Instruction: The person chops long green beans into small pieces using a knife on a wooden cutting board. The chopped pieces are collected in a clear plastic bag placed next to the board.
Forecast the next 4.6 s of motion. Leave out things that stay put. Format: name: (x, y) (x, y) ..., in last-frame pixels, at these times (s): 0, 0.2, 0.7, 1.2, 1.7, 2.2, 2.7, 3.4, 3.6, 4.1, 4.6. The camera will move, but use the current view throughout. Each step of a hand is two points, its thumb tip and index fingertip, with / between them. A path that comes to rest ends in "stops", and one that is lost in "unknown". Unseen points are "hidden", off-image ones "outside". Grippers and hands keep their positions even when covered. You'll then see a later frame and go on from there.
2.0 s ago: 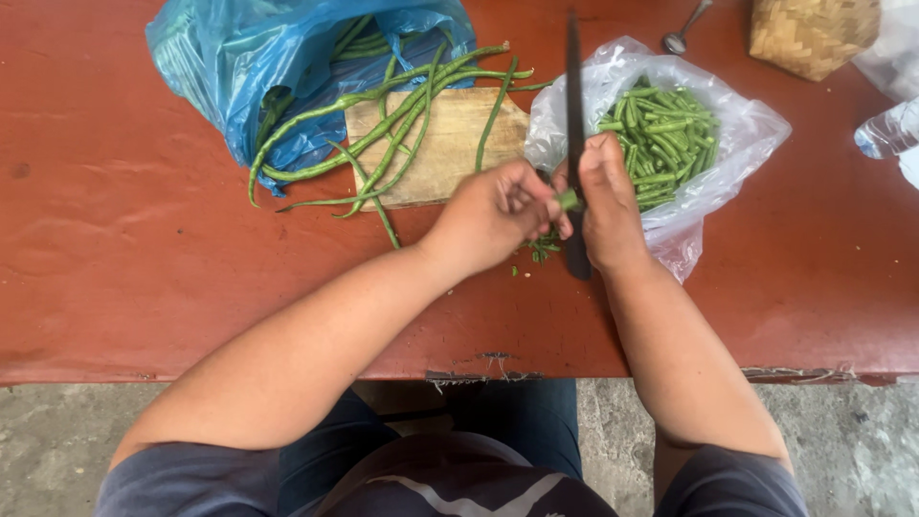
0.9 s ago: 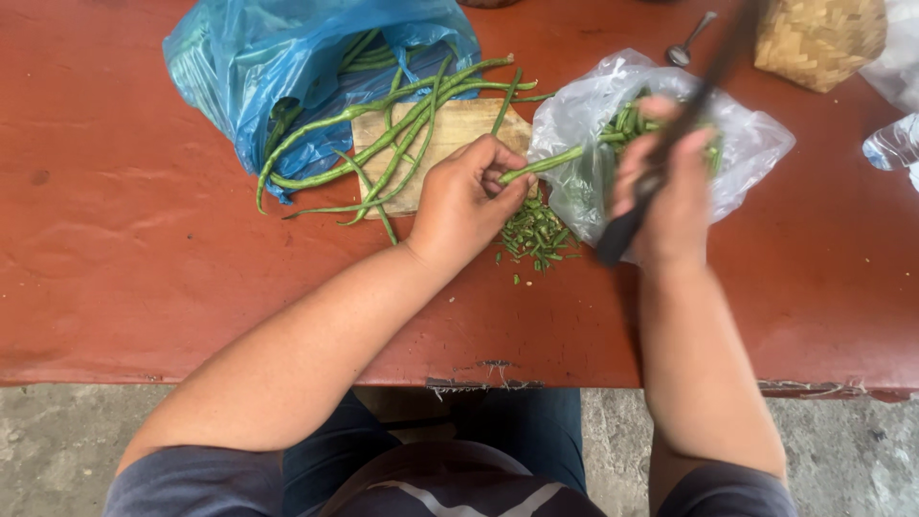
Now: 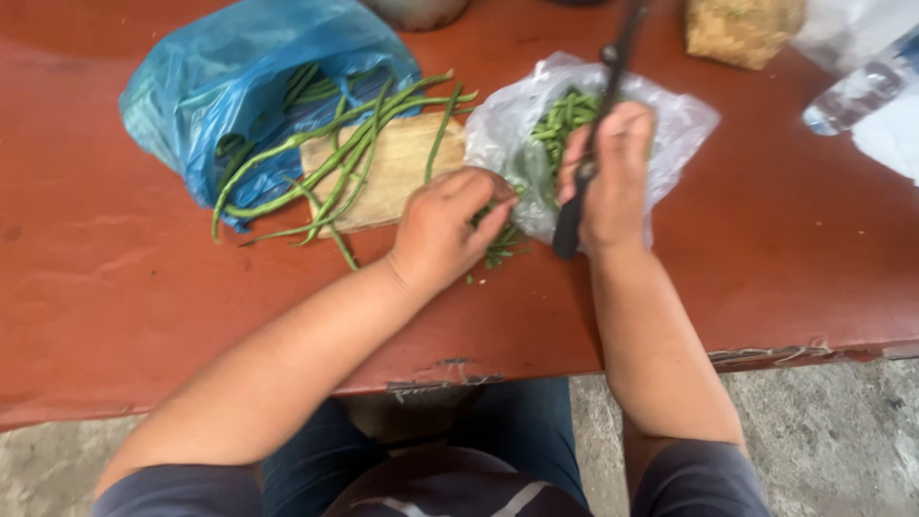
black-handled knife: (599, 122) (660, 118) (695, 126) (703, 115) (701, 110) (694, 111) (691, 114) (686, 117) (686, 115) (649, 129) (620, 135)
small bunch of short green bean pieces: (505, 198) (586, 145) hidden hidden hidden hidden hidden hidden hidden hidden hidden
bunch of long green beans: (349, 151) (349, 151) (349, 151) (349, 151) (349, 151) (365, 155) (370, 160) (389, 164) (391, 169) (383, 167) (410, 197)
left hand: (512, 205)/(503, 199) (569, 161)/(560, 148) (636, 163)/(645, 121) (634, 170)/(643, 128) (382, 110)/(363, 108) (411, 146)/(413, 112) (394, 132)/(384, 103) (470, 143)/(422, 106) (446, 157)/(431, 131) (431, 147)/(435, 133) (455, 198)/(467, 188)
right hand: (618, 122)/(611, 122) (697, 91)/(662, 98) (732, 104)/(681, 108) (740, 94)/(683, 95) (733, 100)/(675, 103) (727, 99)/(671, 104) (724, 99)/(669, 103) (718, 99)/(664, 105) (718, 101)/(665, 105) (676, 117)/(611, 121) (579, 152)/(566, 137)

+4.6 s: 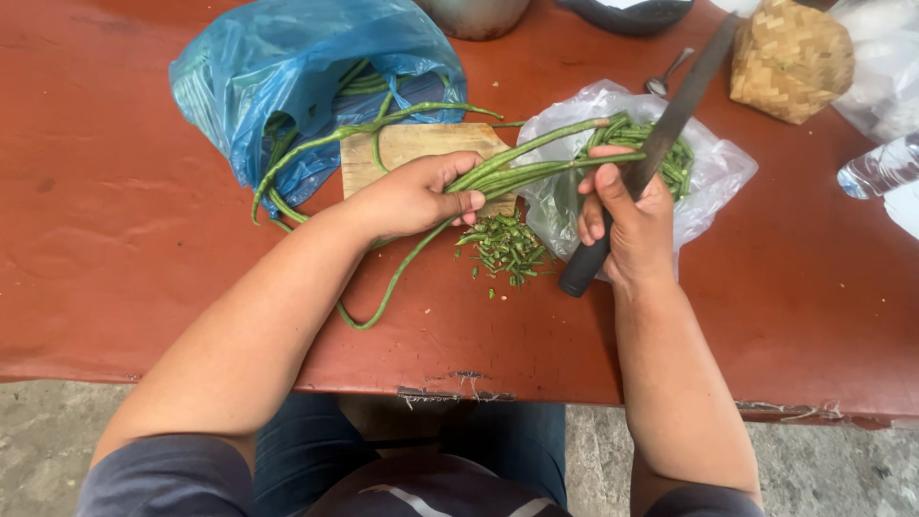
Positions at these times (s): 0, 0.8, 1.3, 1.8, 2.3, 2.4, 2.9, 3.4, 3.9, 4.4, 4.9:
black-handled knife: (653, 155) (659, 149) (646, 149) (649, 151) (640, 153) (652, 151) (720, 147) (676, 154) (633, 157) (569, 180) (688, 153)
bunch of long green beans: (438, 198) (420, 201) (423, 210) (424, 220) (427, 223) (421, 217) (400, 126) (343, 173) (281, 185) (314, 247) (316, 229)
left hand: (483, 202)/(496, 194) (483, 187)/(485, 182) (492, 204)/(481, 197) (500, 223)/(501, 208) (503, 234)/(510, 219) (500, 232)/(514, 204) (412, 157)/(406, 132) (302, 210)/(303, 189) (254, 209)/(232, 167) (421, 198)/(394, 157) (478, 272)/(463, 246)
right hand: (611, 168)/(599, 153) (586, 185)/(598, 183) (558, 203)/(572, 179) (580, 183)/(600, 147) (585, 180)/(585, 171) (597, 173)/(597, 167) (681, 137)/(682, 147) (634, 166)/(638, 168) (590, 206)/(585, 203) (531, 216)/(532, 218) (644, 150)/(636, 155)

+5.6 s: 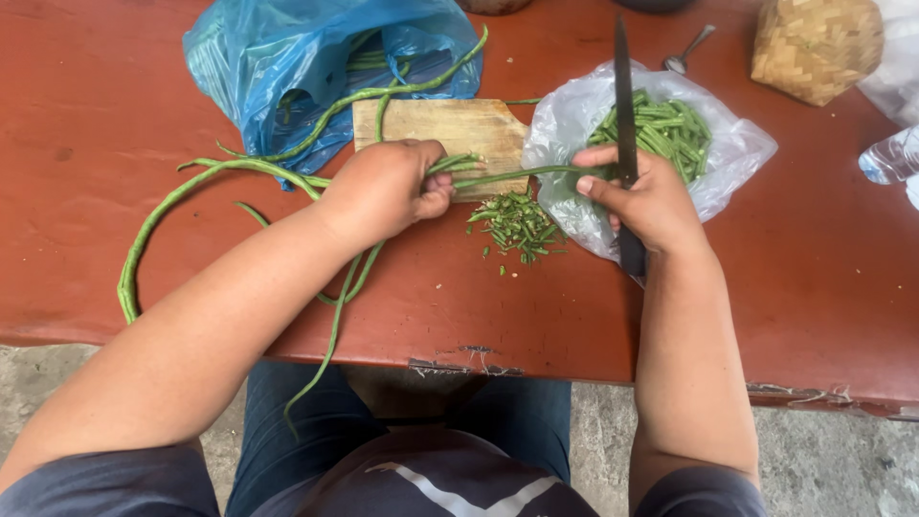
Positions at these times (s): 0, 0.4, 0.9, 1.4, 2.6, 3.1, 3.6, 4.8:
black-handled knife: (627, 151) (633, 138) (602, 159) (617, 145) (612, 151) (570, 159) (524, 181) (536, 173)
bunch of long green beans: (299, 180) (269, 150) (336, 182) (337, 197) (328, 199) (323, 204) (325, 205) (329, 196)
left hand: (446, 192)/(434, 179) (409, 142)/(393, 110) (516, 196)/(493, 179) (517, 214)/(507, 198) (505, 204)/(502, 190) (501, 194)/(498, 192) (506, 182)/(507, 194) (505, 192)/(507, 187)
right hand: (580, 185)/(580, 164) (569, 185)/(569, 169) (533, 205)/(548, 181) (531, 204)/(540, 178) (528, 195)/(531, 179) (570, 183)/(530, 145) (538, 183)/(513, 148) (557, 163)/(523, 175)

